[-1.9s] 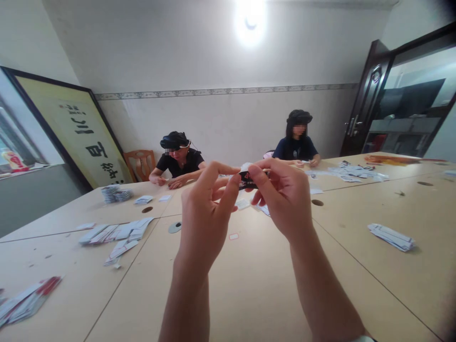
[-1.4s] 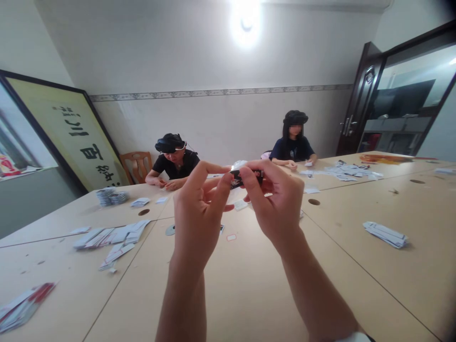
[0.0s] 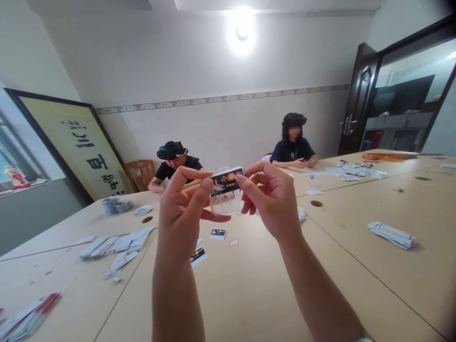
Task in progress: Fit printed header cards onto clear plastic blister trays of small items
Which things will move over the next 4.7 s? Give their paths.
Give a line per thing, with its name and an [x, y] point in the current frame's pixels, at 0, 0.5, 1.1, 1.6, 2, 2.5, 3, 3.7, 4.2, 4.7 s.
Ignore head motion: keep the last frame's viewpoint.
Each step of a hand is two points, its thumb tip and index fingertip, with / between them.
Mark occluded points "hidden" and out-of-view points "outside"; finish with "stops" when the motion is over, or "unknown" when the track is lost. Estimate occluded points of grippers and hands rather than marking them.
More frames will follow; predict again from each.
clear plastic blister tray: [226, 194] [223, 195] [223, 196] [223, 196] [223, 197] [219, 197] [221, 197] [226, 198] [194, 184] [183, 219]
black printed header card: [227, 181] [223, 182] [224, 182] [224, 182] [223, 183] [218, 182] [219, 183] [228, 190] [193, 175] [183, 217]
left hand: [218, 176]/[210, 183] [216, 177]/[211, 183] [219, 178]/[211, 183] [222, 181]/[211, 183] [221, 180]/[211, 184] [216, 184]/[205, 179] [218, 198]/[205, 180] [226, 202]/[217, 186] [197, 193]/[185, 168] [181, 209]/[179, 212]
right hand: [235, 175]/[244, 184] [236, 174]/[244, 187] [235, 175]/[244, 187] [234, 174]/[247, 186] [234, 175]/[249, 186] [236, 180]/[247, 183] [242, 180]/[248, 174] [238, 175]/[247, 181] [238, 171]/[243, 176] [218, 189]/[224, 193]

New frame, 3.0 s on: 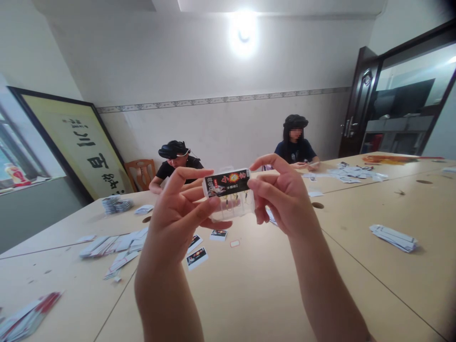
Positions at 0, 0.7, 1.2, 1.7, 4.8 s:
clear plastic blister tray: [230, 196] [235, 197] [205, 181] [185, 219] [197, 223]
black printed header card: [227, 182] [235, 189] [203, 172] [185, 217] [197, 220]
black printed header card: [219, 234] [219, 234] [219, 234] [219, 234] [238, 210]
left hand: [224, 197]/[211, 179] [231, 202]/[223, 186] [202, 192]/[189, 167] [182, 209]/[180, 211] unknown
right hand: [248, 179]/[253, 174] [244, 175]/[252, 181] [243, 171]/[247, 176] [222, 189]/[227, 193] [234, 209]/[237, 207]

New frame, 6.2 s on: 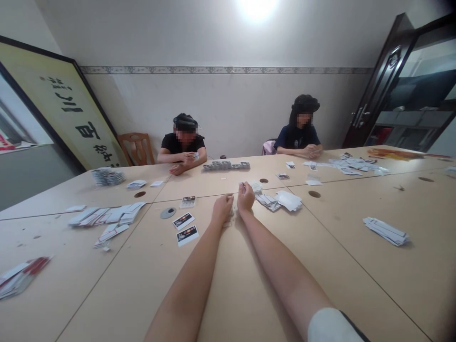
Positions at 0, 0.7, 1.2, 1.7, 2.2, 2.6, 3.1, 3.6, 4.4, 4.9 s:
black printed header card: [243, 187] [225, 192] [225, 193] [225, 194] [225, 197] [225, 197] [224, 196] [222, 198] [226, 195] [228, 197]
left hand: [234, 198]/[230, 195] [221, 192]/[218, 191] [224, 194]/[222, 193] stops
right hand: [239, 184]/[243, 180] [222, 194]/[221, 190] [222, 192]/[224, 189] [222, 192]/[224, 189] [223, 193]/[224, 190] [222, 193]/[224, 190] [221, 194]/[223, 191] [220, 195]/[222, 193] [224, 192]/[226, 190] [229, 192]/[231, 189]

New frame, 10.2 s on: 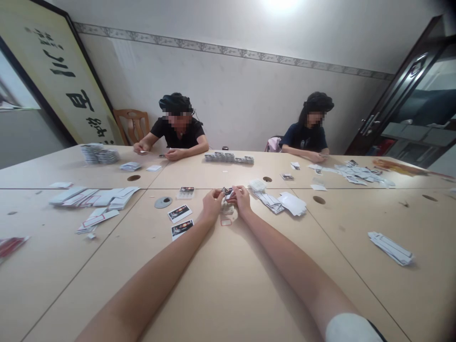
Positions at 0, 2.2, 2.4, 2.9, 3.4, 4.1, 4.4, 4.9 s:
left hand: [224, 191]/[222, 192] [229, 195]/[226, 196] [230, 195]/[227, 196] [232, 196]/[229, 196] [232, 196]/[229, 197] [233, 198]/[230, 198] stops

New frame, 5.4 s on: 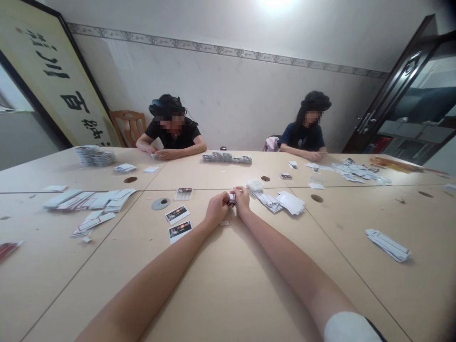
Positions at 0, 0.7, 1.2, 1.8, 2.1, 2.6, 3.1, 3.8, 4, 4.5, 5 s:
black printed header card: [232, 199] [218, 193] [223, 195] [223, 192] [223, 192] [220, 192] [219, 190] [223, 193] [223, 193] [225, 192] [229, 193]
white backing paper: hidden hidden hidden hidden hidden [226, 188] [238, 182] [271, 191] [268, 194] [268, 198] [268, 198]
left hand: [233, 198]/[230, 199] [222, 191]/[219, 188] [224, 191]/[220, 189] [225, 191]/[221, 188] [224, 191]/[220, 188] [222, 190]/[217, 187] [221, 190]/[216, 186] [222, 190]/[219, 188] [221, 188]/[219, 188] [223, 188]/[222, 190] [228, 191]/[227, 192]
right hand: [233, 185]/[234, 185] [232, 185]/[232, 185] [227, 187]/[225, 187] [228, 186]/[226, 187] [228, 185]/[226, 186] [230, 185]/[230, 185] [243, 181]/[244, 181] [279, 185]/[282, 185] [278, 184]/[281, 184] [275, 181]/[279, 181] [232, 191]/[230, 191]

